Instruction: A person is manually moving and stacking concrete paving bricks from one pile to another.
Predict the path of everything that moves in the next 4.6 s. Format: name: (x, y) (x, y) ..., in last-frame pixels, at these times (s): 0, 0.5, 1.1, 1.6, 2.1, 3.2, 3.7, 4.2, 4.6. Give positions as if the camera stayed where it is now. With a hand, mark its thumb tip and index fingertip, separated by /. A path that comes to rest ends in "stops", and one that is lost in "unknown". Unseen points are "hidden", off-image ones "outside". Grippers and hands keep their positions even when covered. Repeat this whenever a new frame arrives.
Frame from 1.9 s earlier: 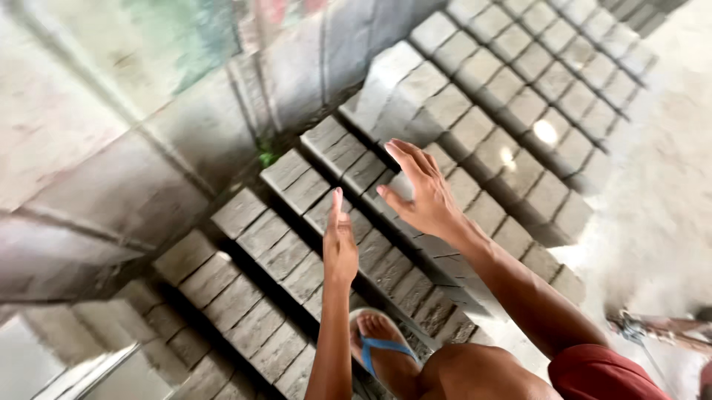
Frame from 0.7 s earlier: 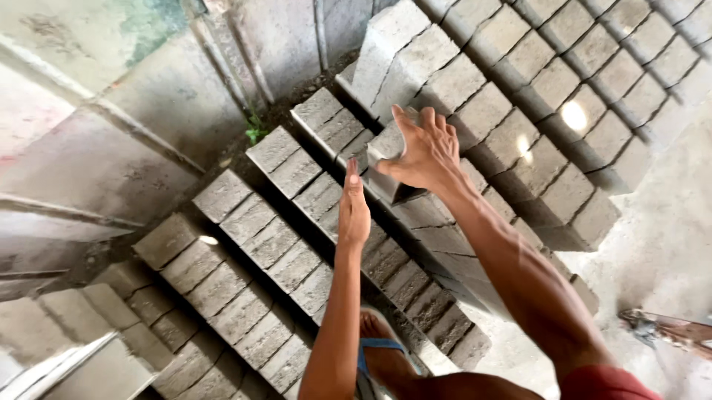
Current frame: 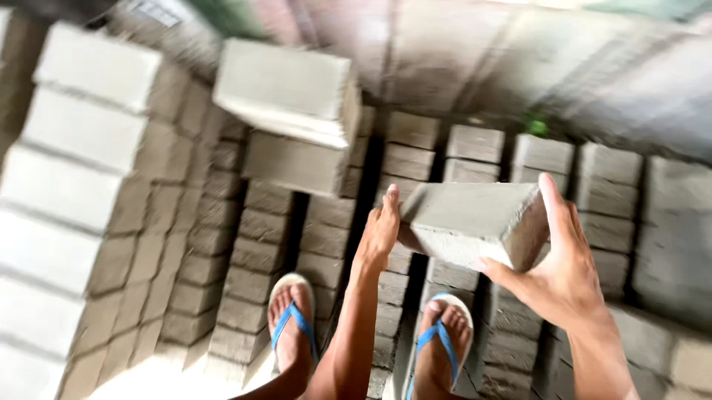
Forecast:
gray concrete paving brick: (473, 222) (308, 158) (309, 158) (298, 151) (277, 151) stops
gray concrete paving brick: (667, 350) (667, 350) (667, 350) (667, 350) (667, 350) (658, 332) (647, 293) (468, 219) (338, 167)
left hand: (394, 185)/(395, 205) (245, 150)/(259, 141) (245, 166)/(248, 151) (240, 158)/(232, 143) (537, 202)/(551, 171) (628, 264)/(625, 254) (545, 218)/(541, 215) (386, 191)/(390, 197) (258, 168)/(267, 148)
right hand: (483, 265)/(543, 176) (334, 206)/(370, 135) (377, 150)/(384, 140) (359, 133)/(366, 140) (561, 225)/(585, 202) (628, 324)/(709, 311) (617, 284)/(677, 260) (483, 254)/(525, 170) (403, 160)/(398, 111)

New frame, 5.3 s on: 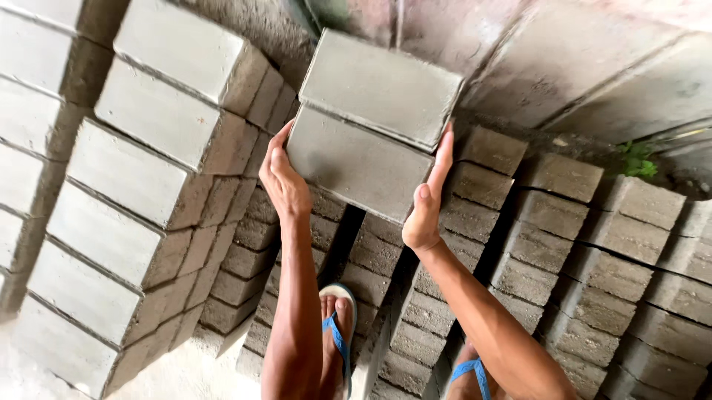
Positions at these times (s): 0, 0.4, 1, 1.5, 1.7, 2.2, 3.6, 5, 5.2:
gray concrete paving brick: (359, 163) (336, 172) stops
gray concrete paving brick: outside outside outside outside outside (670, 335) (345, 247) (334, 239) (334, 239)
left hand: (275, 158)/(289, 125) (627, 291)/(642, 231) outside outside outside (579, 252)/(593, 247) (276, 244)/(295, 224) (315, 248)/(332, 225) (384, 259)/(418, 245)
right hand: (428, 187)/(451, 132) (648, 286)/(679, 247) outside outside outside outside (420, 241)/(424, 210) (405, 251)/(430, 213) (431, 268)/(439, 239)

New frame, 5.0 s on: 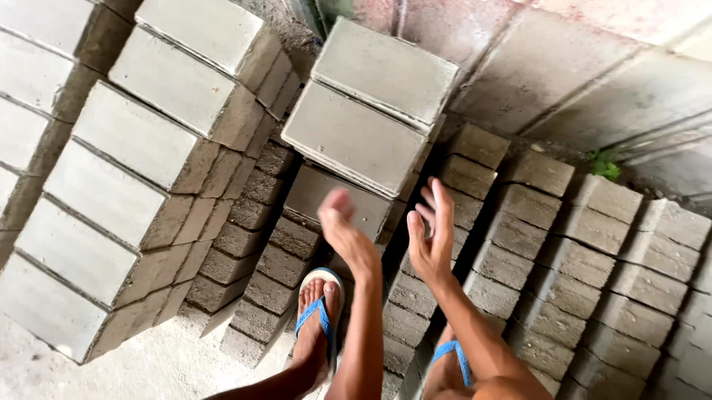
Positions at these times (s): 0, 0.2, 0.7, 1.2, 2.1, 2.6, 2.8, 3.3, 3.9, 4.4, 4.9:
left hand: (329, 209)/(344, 192) (394, 220)/(424, 211) (481, 217)/(508, 213) (563, 288)/(559, 287) outside unknown
right hand: (412, 214)/(437, 181) (433, 234)/(440, 211) (512, 245)/(514, 228) (639, 322)/(599, 301) outside unknown

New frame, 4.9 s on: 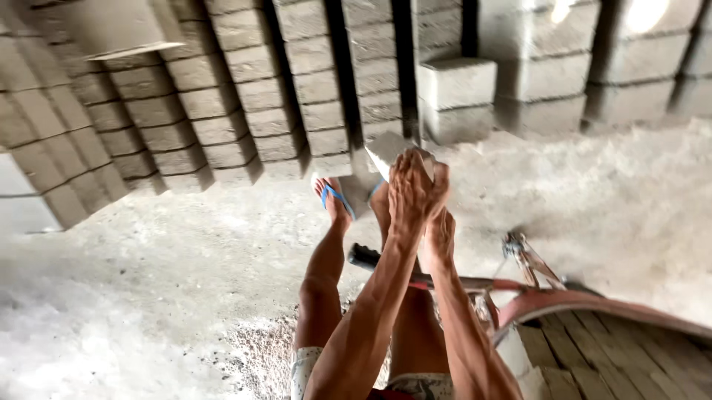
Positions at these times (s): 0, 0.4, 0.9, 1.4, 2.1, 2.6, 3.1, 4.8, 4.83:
gray concrete paving brick: (398, 161) (294, 146) (173, 155) (185, 154) (195, 169) (121, 81) (108, 15) (99, 22) (99, 22)
left hand: (439, 159)/(418, 149) (303, 160)/(295, 137) (181, 185)/(170, 161) (158, 179)/(166, 158) (147, 150)/(174, 150) (85, 92)/(114, 99) (65, 29)/(77, 31) (264, 195)/(258, 164) (269, 187)/(259, 158)
right hand: (443, 204)/(418, 205) (335, 181)/(328, 189) (190, 155)/(214, 169) (207, 153)/(243, 162) (186, 195)/(228, 174) (111, 36)/(173, 35) outside (409, 154)/(423, 145) (419, 152)/(432, 144)

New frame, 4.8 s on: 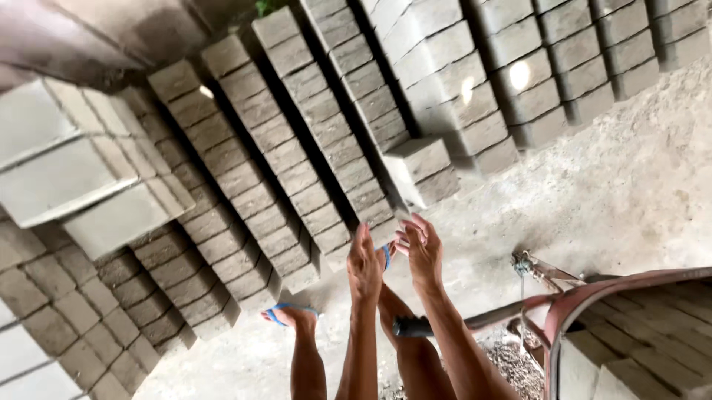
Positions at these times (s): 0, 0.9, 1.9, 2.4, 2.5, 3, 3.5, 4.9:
gray concrete paving brick: (432, 183) (421, 188) (436, 209) (326, 254) (290, 268) (152, 274) (110, 218) (97, 220)
left hand: (287, 303)/(271, 279) (389, 211)/(388, 213) (385, 207)/(384, 213) (264, 258)/(276, 246) (233, 274)/(248, 264) (98, 305)/(112, 288) (62, 247)/(67, 236) (357, 198)/(360, 183)
right hand: (406, 225)/(412, 214) (457, 196)/(443, 198) (436, 212)/(464, 215) (325, 279)/(347, 237) (287, 294)/(307, 245) (156, 237)/(178, 229) (106, 179)/(152, 156) (412, 188)/(428, 194)

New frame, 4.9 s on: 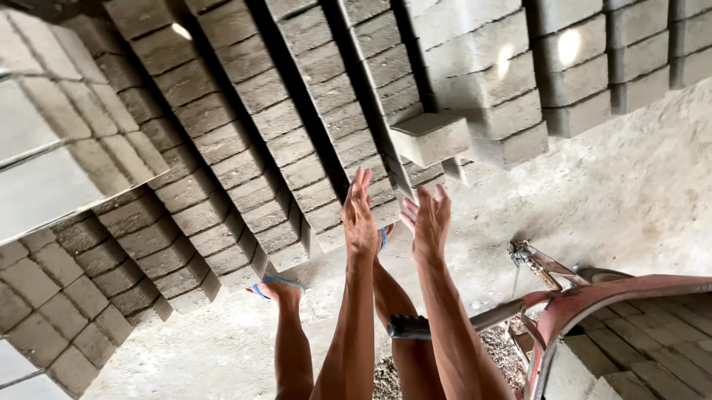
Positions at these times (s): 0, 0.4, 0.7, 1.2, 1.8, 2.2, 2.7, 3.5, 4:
gray concrete paving brick: (431, 137) (430, 137) (428, 146) (416, 164) (231, 266) (152, 214) (159, 193) (94, 233) (94, 233)
left hand: (356, 186)/(360, 166) (383, 161)/(385, 146) (407, 167)/(391, 148) (341, 175)/(344, 165) (156, 274)/(187, 271) (81, 235)/(93, 225) (77, 217)/(92, 205) outside outside
right hand: (421, 181)/(436, 185) (435, 126)/(462, 158) (433, 143)/(459, 170) (412, 183)/(462, 192) (235, 261)/(260, 237) (164, 186)/(204, 164) (179, 157)/(217, 142) (78, 391)/(97, 368) outside

